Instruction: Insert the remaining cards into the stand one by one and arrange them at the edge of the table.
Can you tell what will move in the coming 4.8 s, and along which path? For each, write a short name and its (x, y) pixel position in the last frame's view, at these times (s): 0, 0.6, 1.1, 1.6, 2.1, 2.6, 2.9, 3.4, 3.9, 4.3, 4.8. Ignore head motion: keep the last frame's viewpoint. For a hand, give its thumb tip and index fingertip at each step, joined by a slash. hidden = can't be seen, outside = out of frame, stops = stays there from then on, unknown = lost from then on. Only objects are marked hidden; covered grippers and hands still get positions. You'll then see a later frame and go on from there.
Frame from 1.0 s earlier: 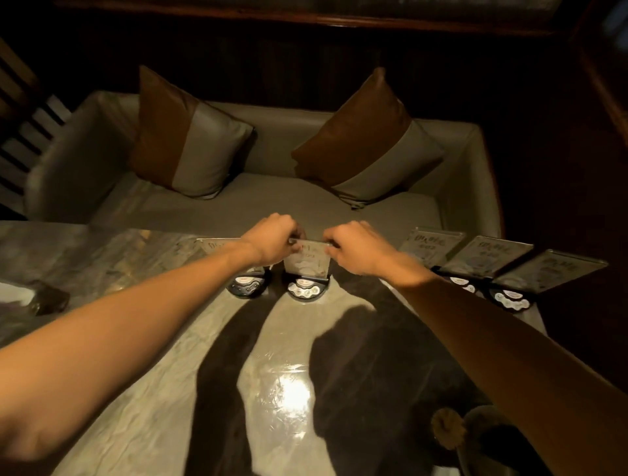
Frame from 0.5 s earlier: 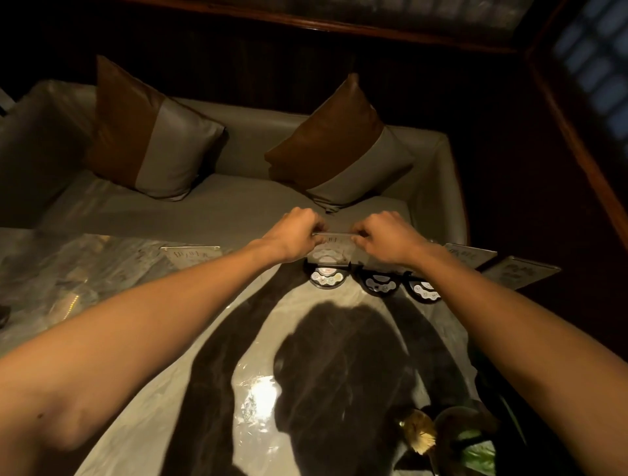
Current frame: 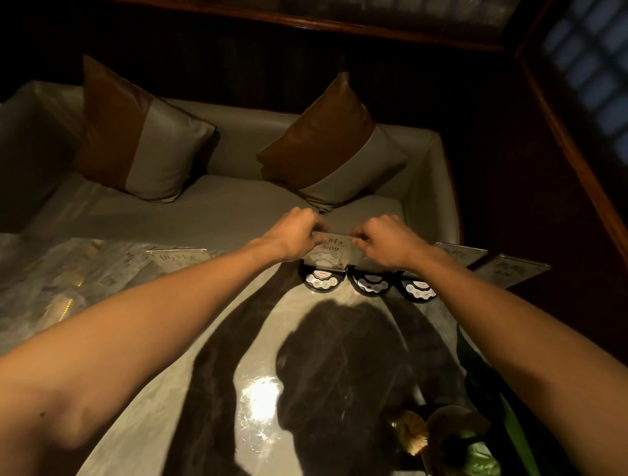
clear acrylic card stand with black base: (185, 260) (164, 281) (154, 273) (237, 251) (248, 249) (255, 252) (261, 252) (273, 255) stops
left hand: (323, 237)/(326, 234) (213, 268)/(221, 234) (204, 246)/(199, 243) (255, 234)/(254, 234) (259, 232)/(260, 229) (256, 234)/(259, 229) (268, 237)/(271, 217) (299, 233)/(303, 233) (322, 237)/(322, 219) (333, 237)/(334, 230) (338, 236)/(338, 228)
right hand: (354, 237)/(350, 241) (280, 234)/(285, 214) (236, 239)/(236, 237) (291, 230)/(292, 231) (295, 225)/(292, 227) (291, 228)/(289, 229) (350, 210)/(350, 200) (409, 242)/(401, 237) stops

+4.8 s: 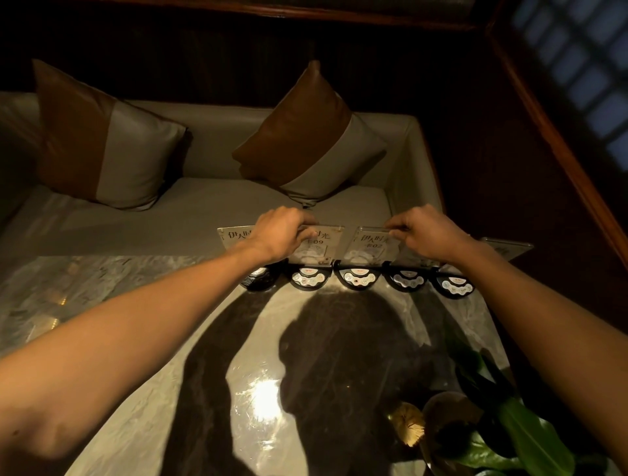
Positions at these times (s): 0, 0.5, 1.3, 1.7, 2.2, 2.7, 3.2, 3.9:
left hand: (319, 233)/(318, 225) (316, 236)/(316, 222) (250, 233)/(264, 234) (253, 234)/(261, 237) (256, 233)/(263, 236) (271, 244)/(278, 223) (302, 247)/(311, 214) (306, 273)/(292, 222)
right hand: (392, 232)/(383, 225) (392, 232)/(384, 224) (396, 240)/(389, 228) (396, 240)/(388, 228) (397, 241)/(388, 229) (470, 212)/(466, 193) (507, 247)/(492, 236) (440, 270)/(440, 235)

